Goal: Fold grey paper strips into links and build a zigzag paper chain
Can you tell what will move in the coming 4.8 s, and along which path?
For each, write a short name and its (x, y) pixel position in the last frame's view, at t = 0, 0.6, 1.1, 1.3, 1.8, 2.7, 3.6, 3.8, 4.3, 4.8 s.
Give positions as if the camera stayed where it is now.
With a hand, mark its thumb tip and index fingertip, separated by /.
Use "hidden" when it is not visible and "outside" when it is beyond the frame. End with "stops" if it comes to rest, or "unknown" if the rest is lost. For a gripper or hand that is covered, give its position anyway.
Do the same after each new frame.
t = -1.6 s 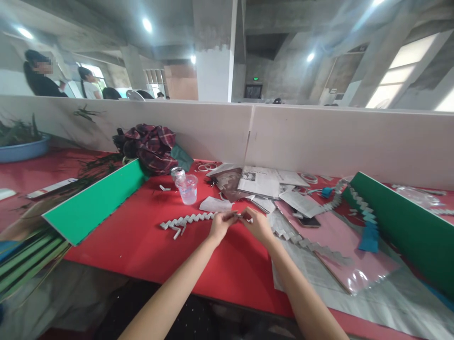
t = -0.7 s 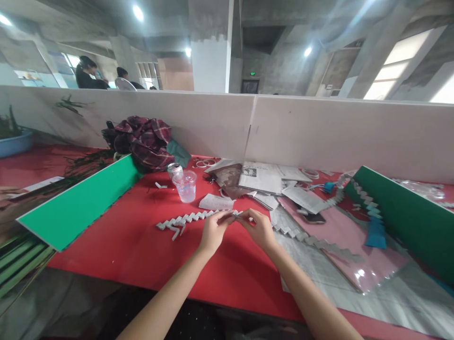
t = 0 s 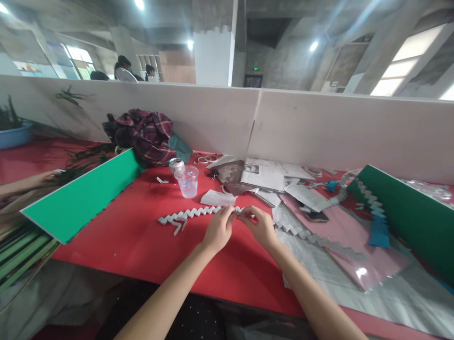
grey zigzag paper chain: (238, 211) (239, 210) (238, 210) (238, 210) (237, 210) (238, 210) (242, 211) (247, 214) (238, 215) (213, 208)
left hand: (233, 215)/(239, 215) (238, 216)/(241, 218) (237, 217)/(240, 220) (237, 218)/(240, 221) (232, 216)/(237, 218) (233, 216)/(237, 219) (198, 213)/(199, 210) (194, 212)/(196, 209) (178, 209)/(180, 207) (207, 205)/(211, 205)
right hand: (239, 217)/(241, 216) (242, 216)/(240, 216) (242, 216)/(240, 215) (242, 216)/(239, 215) (242, 217)/(236, 215) (240, 217)/(240, 218) (251, 213)/(248, 214) (265, 206)/(262, 205) (327, 250)/(324, 249) (274, 226)/(271, 229)

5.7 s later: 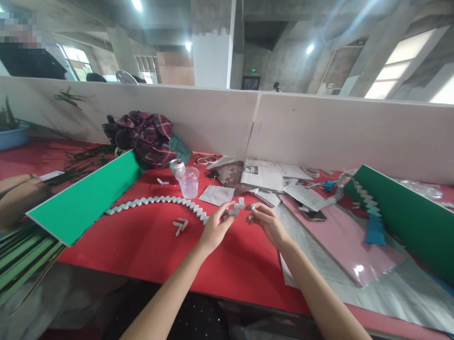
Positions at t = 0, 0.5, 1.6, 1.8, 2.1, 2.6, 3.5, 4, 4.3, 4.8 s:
grey zigzag paper chain: (197, 210) (197, 210) (196, 213) (197, 213) (196, 213) (196, 214) (190, 220) (191, 224) stops
small folded grey paper link: (250, 215) (248, 217) (249, 216) (247, 218) (245, 219) (244, 214) stops
left hand: (232, 217)/(236, 203) (232, 219)/(240, 204) (236, 215)/(240, 210) (241, 218)/(241, 212) (239, 220)/(236, 213) (241, 217)/(244, 209) (239, 217)/(238, 213) (243, 219)/(242, 212) (243, 220)/(243, 214) (245, 221)/(246, 215)
right hand: (254, 210)/(251, 210) (250, 212)/(247, 214) (251, 215)/(249, 216) (251, 216)/(249, 216) (247, 223)/(244, 222) (247, 214)/(243, 215) (244, 216)/(241, 215) (244, 219)/(243, 218) stops

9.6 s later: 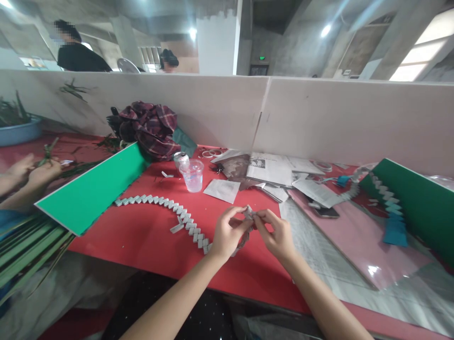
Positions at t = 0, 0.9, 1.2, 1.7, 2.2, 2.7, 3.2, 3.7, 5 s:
small folded grey paper link: (250, 212) (249, 212) (246, 210) (241, 203) (236, 202) (238, 204) (241, 208) (233, 201) (236, 205)
left hand: (253, 219)/(250, 211) (252, 218)/(249, 212) (249, 213)/(246, 207) (243, 211)/(243, 202) (239, 207)/(240, 201) (243, 212)/(241, 205) (244, 215)/(243, 208) (237, 207)/(235, 200) (241, 211)/(239, 207)
right hand: (257, 219)/(255, 222) (255, 216)/(255, 219) (255, 215)/(255, 217) (255, 205)/(247, 209) (243, 200)/(239, 202) (242, 204)/(239, 205) (243, 208)/(240, 210) (246, 205)/(237, 194) (242, 207)/(242, 207)

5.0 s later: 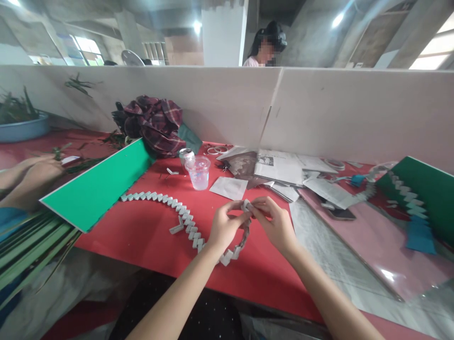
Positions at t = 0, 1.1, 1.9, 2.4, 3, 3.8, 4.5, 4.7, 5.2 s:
grey zigzag paper chain: (193, 231) (194, 233) (195, 235) (196, 235) (195, 236) (189, 236) stops
left hand: (253, 211)/(249, 207) (254, 212)/(250, 209) (255, 215)/(248, 215) (253, 215)/(249, 215) (250, 215)/(247, 214) (244, 209)/(243, 201) (247, 211)/(247, 203) (247, 211)/(248, 202) (246, 210)/(242, 189)
right hand: (254, 208)/(252, 207) (255, 207)/(255, 209) (256, 208)/(256, 211) (255, 208)/(257, 211) (251, 207)/(253, 212) (252, 211)/(249, 206) (252, 210)/(253, 208) (252, 210)/(253, 207) (252, 210)/(252, 191)

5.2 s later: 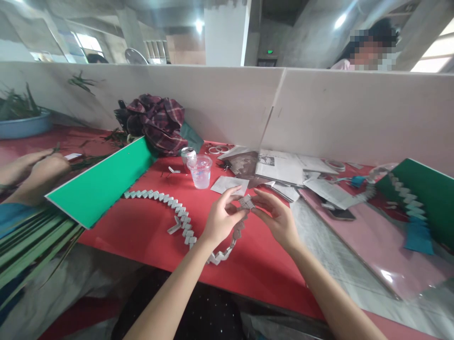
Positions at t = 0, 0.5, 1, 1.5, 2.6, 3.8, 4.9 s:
grey zigzag paper chain: (189, 235) (186, 235) (186, 235) (186, 235) (181, 238) stops
small folded grey paper link: (247, 202) (248, 204) (248, 205) (250, 206) (253, 211) (245, 208) (248, 207)
left hand: (248, 209)/(243, 188) (248, 209)/(246, 189) (248, 210)/(246, 191) (245, 205)/(243, 190) (243, 212)/(252, 197) (243, 207)/(236, 188) (245, 207)/(239, 192)
right hand: (254, 209)/(254, 190) (255, 210)/(250, 199) (255, 210)/(250, 200) (257, 210)/(250, 203) (261, 211)/(254, 209) (254, 214)/(246, 203) (257, 212)/(249, 205)

